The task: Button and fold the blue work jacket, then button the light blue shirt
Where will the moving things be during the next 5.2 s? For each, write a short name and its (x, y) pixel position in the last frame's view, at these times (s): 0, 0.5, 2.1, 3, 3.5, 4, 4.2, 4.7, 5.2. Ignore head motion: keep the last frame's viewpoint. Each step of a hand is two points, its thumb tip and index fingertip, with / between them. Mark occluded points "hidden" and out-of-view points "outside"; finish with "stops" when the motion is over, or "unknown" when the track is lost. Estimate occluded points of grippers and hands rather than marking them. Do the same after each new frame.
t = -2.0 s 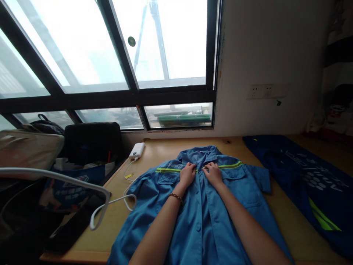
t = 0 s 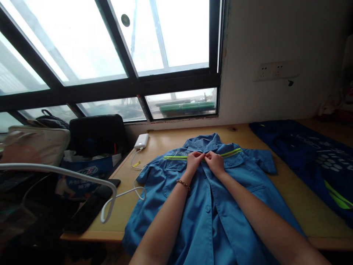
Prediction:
blue work jacket with neon stripe: (207, 193) (207, 192) (206, 185) stops
left hand: (205, 155)/(204, 155) (201, 155)/(199, 154) (202, 146)/(200, 142) (202, 158)/(200, 159) (204, 156)/(201, 157) (205, 158)/(202, 158) (205, 158)/(203, 159) (205, 156)/(202, 160) (203, 157)/(199, 157)
right hand: (205, 156)/(206, 158) (203, 157)/(204, 156) (209, 167)/(209, 164) (211, 157)/(206, 156) (209, 159)/(205, 156) (210, 157)/(206, 156) (209, 156)/(205, 157) (204, 166)/(201, 159) (208, 160)/(202, 158)

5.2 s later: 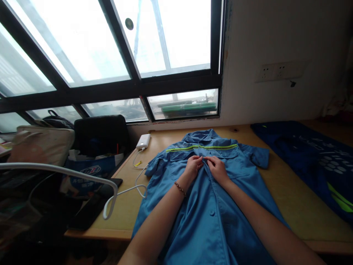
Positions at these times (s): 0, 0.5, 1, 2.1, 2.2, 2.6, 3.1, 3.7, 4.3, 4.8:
left hand: (204, 157)/(200, 158) (204, 157)/(200, 158) (206, 159)/(202, 157) (212, 167)/(214, 161) (211, 172)/(215, 167) (210, 171)/(208, 169) (208, 164)/(208, 165) (210, 166)/(209, 166) (209, 165)/(207, 167) (207, 165)/(203, 163)
right hand: (209, 160)/(203, 158) (209, 160)/(204, 156) (207, 161)/(206, 156) (223, 163)/(217, 160) (228, 160)/(222, 156) (216, 167)/(211, 166) (216, 167)/(210, 163) (213, 165)/(211, 164) (209, 168)/(211, 168) (209, 168)/(209, 163)

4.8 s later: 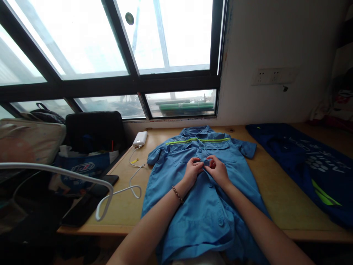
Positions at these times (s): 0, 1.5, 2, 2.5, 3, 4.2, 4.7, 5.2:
blue work jacket with neon stripe: (205, 180) (207, 168) (208, 170) (206, 171) stops
left hand: (205, 163)/(200, 160) (210, 154)/(208, 151) (210, 155)/(210, 149) (203, 169)/(207, 163) (209, 174)/(209, 176) (211, 166)/(208, 166) (213, 168)/(211, 169) (214, 166)/(209, 169)
right hand: (206, 166)/(206, 160) (234, 165)/(228, 161) (232, 187)/(228, 185) (206, 177)/(213, 177) (213, 179)/(212, 178) (217, 166)/(218, 169) (213, 168)/(214, 170) (212, 170)/(214, 171)

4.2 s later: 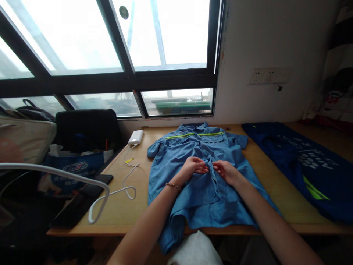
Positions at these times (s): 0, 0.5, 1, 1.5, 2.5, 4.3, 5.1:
left hand: (207, 163)/(204, 164) (209, 166)/(207, 166) (210, 164)/(205, 167) (206, 166)/(202, 164) (210, 171)/(206, 163) (208, 165)/(204, 154) (210, 174)/(207, 173)
right hand: (213, 164)/(214, 167) (209, 166)/(210, 168) (208, 167)/(210, 169) (206, 168)/(209, 167) (209, 162)/(214, 169) (217, 160)/(218, 160) (216, 160)/(213, 163)

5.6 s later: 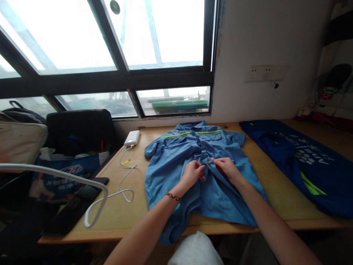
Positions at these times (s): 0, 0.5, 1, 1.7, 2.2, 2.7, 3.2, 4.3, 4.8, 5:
blue work jacket with neon stripe: (201, 167) (201, 167) (201, 167) (202, 167) (201, 167) (202, 168) (201, 168) (204, 172) (207, 180) (207, 182)
left hand: (206, 166)/(203, 169) (206, 164)/(204, 164) (206, 162)/(204, 163) (206, 163)/(206, 167) (204, 168)/(200, 166) (203, 166)/(200, 164) (205, 168)/(201, 164) (144, 236)/(152, 222) unknown
right hand: (213, 159)/(211, 166) (211, 159)/(209, 166) (213, 162)/(209, 163) (206, 168)/(209, 169) (205, 169)/(208, 168) (204, 167)/(210, 167) (205, 165)/(210, 170) (302, 215)/(289, 196) unknown

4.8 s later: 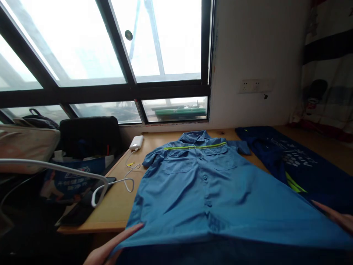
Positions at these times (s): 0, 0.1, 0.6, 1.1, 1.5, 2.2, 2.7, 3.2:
blue work jacket with neon stripe: (202, 178) (203, 179) (205, 187) (207, 179) stops

